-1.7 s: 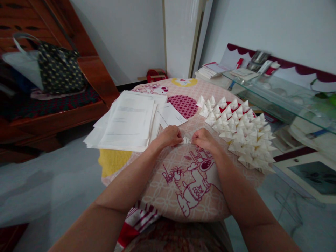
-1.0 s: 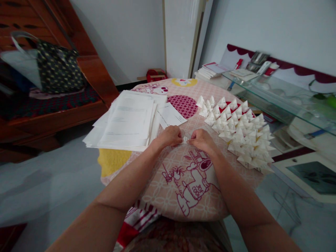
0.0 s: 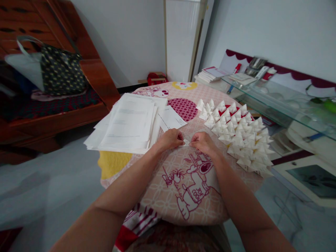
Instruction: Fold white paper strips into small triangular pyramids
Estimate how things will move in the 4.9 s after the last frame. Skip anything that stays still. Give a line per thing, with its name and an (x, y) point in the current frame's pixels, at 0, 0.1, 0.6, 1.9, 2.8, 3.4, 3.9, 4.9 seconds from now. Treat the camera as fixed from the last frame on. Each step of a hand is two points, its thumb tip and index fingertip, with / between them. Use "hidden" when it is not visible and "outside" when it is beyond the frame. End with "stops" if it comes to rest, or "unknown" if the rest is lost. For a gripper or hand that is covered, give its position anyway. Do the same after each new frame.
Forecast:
small white folded paper pyramid: (186, 143) (187, 143) (186, 144) (190, 138) (192, 136) (191, 133) (190, 133) (189, 130)
left hand: (182, 143)/(182, 144) (183, 144)/(182, 145) (188, 144)/(184, 145) (190, 141)/(186, 145) (192, 139)/(186, 143) (194, 135)/(188, 141) (194, 134)/(189, 141) (188, 129)/(184, 132)
right hand: (190, 144)/(192, 144) (190, 145)/(192, 145) (188, 143)/(191, 146) (190, 137)/(194, 141) (191, 135)/(194, 140) (192, 136)/(194, 141) (192, 135)/(193, 141) (190, 137)/(189, 134)

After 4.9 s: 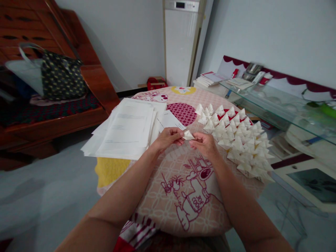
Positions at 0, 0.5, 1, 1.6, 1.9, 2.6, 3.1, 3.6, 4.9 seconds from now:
small white folded paper pyramid: (188, 135) (188, 139) (187, 145) (187, 147) (186, 146) stops
left hand: (188, 134)/(183, 137) (187, 140)/(187, 137) (183, 146)/(186, 140) (184, 143)/(185, 143) (182, 143)/(183, 143) (184, 139)/(181, 138) (184, 141)/(182, 137) (181, 143)/(183, 137) (181, 141)/(185, 135)
right hand: (189, 142)/(188, 139) (193, 139)/(191, 140) (191, 142)/(190, 145) (190, 145)/(189, 146) (190, 145)/(188, 147) (189, 141)/(187, 143) (189, 141)/(183, 139) (189, 141)/(182, 139) (187, 143)/(186, 143)

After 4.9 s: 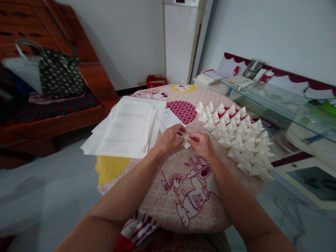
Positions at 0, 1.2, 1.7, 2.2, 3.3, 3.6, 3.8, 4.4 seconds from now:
left hand: (181, 139)/(185, 134) (180, 142)/(183, 143) (181, 138)/(182, 140) (181, 139)/(183, 141) (182, 140)/(184, 143) (183, 143)/(185, 145) (182, 143)/(184, 145) (183, 132)/(182, 139)

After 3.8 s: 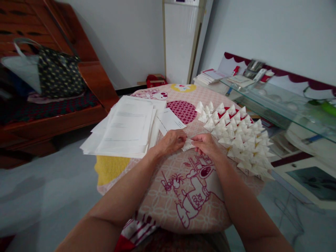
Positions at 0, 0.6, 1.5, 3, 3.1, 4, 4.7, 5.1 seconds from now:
small white folded paper pyramid: (188, 144) (184, 144) (191, 130) hidden hidden hidden hidden hidden
left hand: (182, 143)/(184, 145) (183, 132)/(182, 139) (182, 128)/(182, 126) (181, 136)/(185, 132) (182, 137)/(185, 132) (181, 137)/(185, 133) (183, 140)/(183, 142) (181, 139)/(182, 140)
right hand: (192, 144)/(189, 143) (192, 140)/(193, 143) (199, 136)/(199, 140) (222, 110)/(222, 111) (222, 111)/(221, 112) unknown

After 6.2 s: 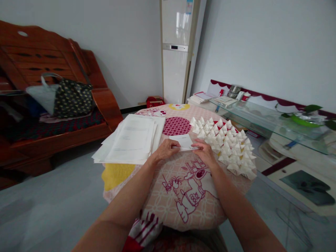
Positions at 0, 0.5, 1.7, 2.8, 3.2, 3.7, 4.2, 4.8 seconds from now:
white paper strip: (183, 142) (186, 153) stops
left hand: (178, 149)/(180, 152) (179, 156)/(175, 157) (174, 150)/(172, 155) (174, 149)/(171, 154) (174, 149)/(171, 153) (174, 149)/(171, 152) (176, 149)/(181, 150) (184, 156)/(185, 149)
right hand: (194, 151)/(192, 145) (195, 153)/(195, 155) (195, 151)/(196, 153) stops

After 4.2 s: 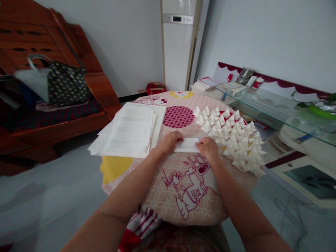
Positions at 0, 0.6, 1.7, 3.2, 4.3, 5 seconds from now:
white paper strip: (187, 145) (189, 146) (189, 144) (186, 146) (184, 142) (184, 137)
left hand: (178, 141)/(182, 142) (186, 149)/(187, 142) (184, 151)/(188, 143) (173, 153)/(186, 143) (178, 137)/(178, 138) (174, 131)/(176, 130)
right hand: (197, 143)/(199, 145) (198, 144)/(201, 146) (192, 154)/(191, 154) (191, 153)/(191, 153) (192, 150)/(191, 150) (193, 143)/(187, 142)

